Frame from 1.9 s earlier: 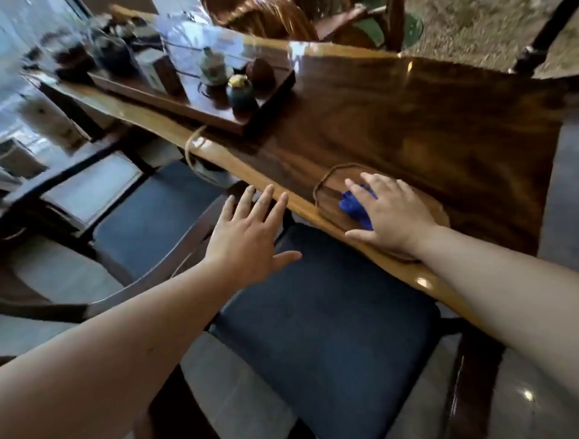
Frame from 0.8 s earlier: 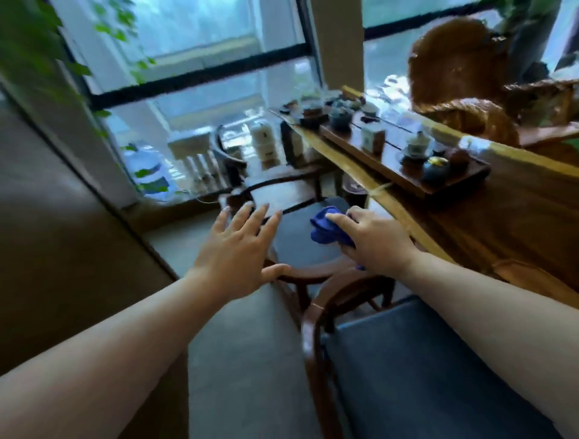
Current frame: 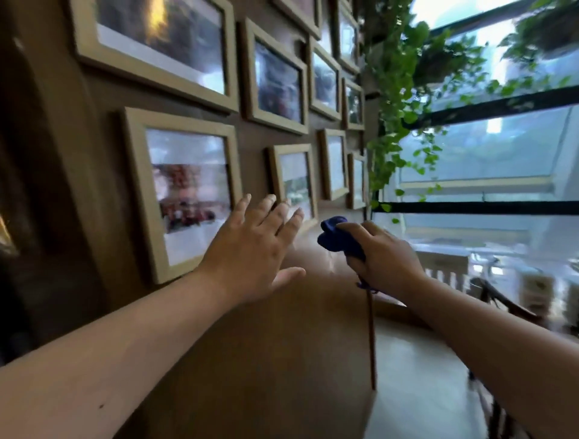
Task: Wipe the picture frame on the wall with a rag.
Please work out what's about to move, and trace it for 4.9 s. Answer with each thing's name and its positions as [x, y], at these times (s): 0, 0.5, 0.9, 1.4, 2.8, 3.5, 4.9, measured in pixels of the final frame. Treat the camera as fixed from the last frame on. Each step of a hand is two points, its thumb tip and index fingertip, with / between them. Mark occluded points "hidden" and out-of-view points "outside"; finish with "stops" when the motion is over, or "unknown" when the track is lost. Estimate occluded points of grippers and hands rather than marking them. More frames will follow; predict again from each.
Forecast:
blue rag: [338, 238] [212, 153] [166, 153] [173, 166] [211, 245] [186, 41] [209, 52]
left hand: [306, 266]/[295, 207] [178, 189]/[146, 117] [163, 189]/[130, 106] [165, 188]/[132, 105] [165, 193]/[131, 101] [138, 73]/outside [135, 62]/outside
right hand: [346, 257]/[339, 226] [217, 176]/[211, 137] [177, 176]/[164, 144] [181, 189]/[170, 158] [214, 259]/[200, 237] [187, 63]/[181, 23] [213, 63]/[213, 35]

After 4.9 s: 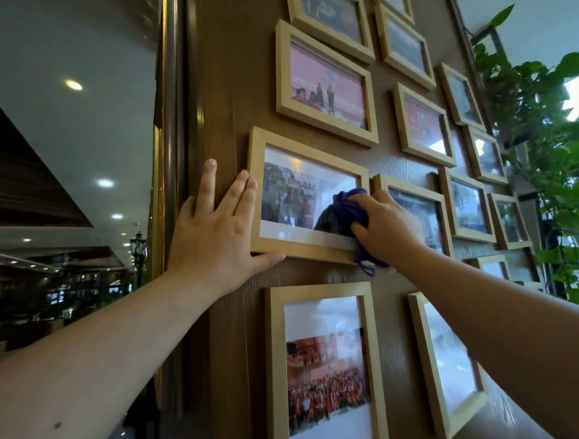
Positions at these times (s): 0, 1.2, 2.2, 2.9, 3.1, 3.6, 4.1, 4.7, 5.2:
blue rag: [348, 215] [298, 227] [403, 212] [429, 222] [400, 223] [425, 239] [428, 252] [470, 303] [439, 325]
left hand: [287, 250]/[248, 174] [288, 252]/[251, 176] [418, 253]/[393, 195] [413, 261]/[392, 201] [411, 260]/[393, 202] [412, 262]/[390, 202] [415, 261]/[389, 203] [450, 330]/[437, 281] [440, 343]/[432, 289]
right hand: [352, 222]/[353, 198] [296, 231]/[287, 216] [401, 214]/[402, 190] [429, 220]/[430, 204] [401, 230]/[397, 206] [426, 244]/[428, 226] [430, 261]/[419, 243] [472, 314]/[467, 292] [442, 349]/[432, 315]

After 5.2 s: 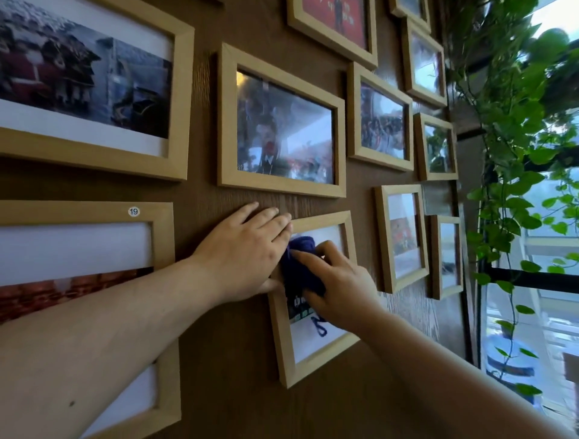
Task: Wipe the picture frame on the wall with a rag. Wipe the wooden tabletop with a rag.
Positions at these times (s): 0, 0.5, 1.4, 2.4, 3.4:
blue rag: [301, 263] [303, 296] [350, 327] [370, 325] hidden
left hand: [289, 284]/[294, 219] [289, 285]/[293, 217] [287, 288]/[289, 219] [326, 328]/[324, 258] unknown
right hand: [300, 290]/[295, 251] [307, 323]/[295, 284] [350, 339]/[341, 318] [386, 352]/[368, 307] unknown

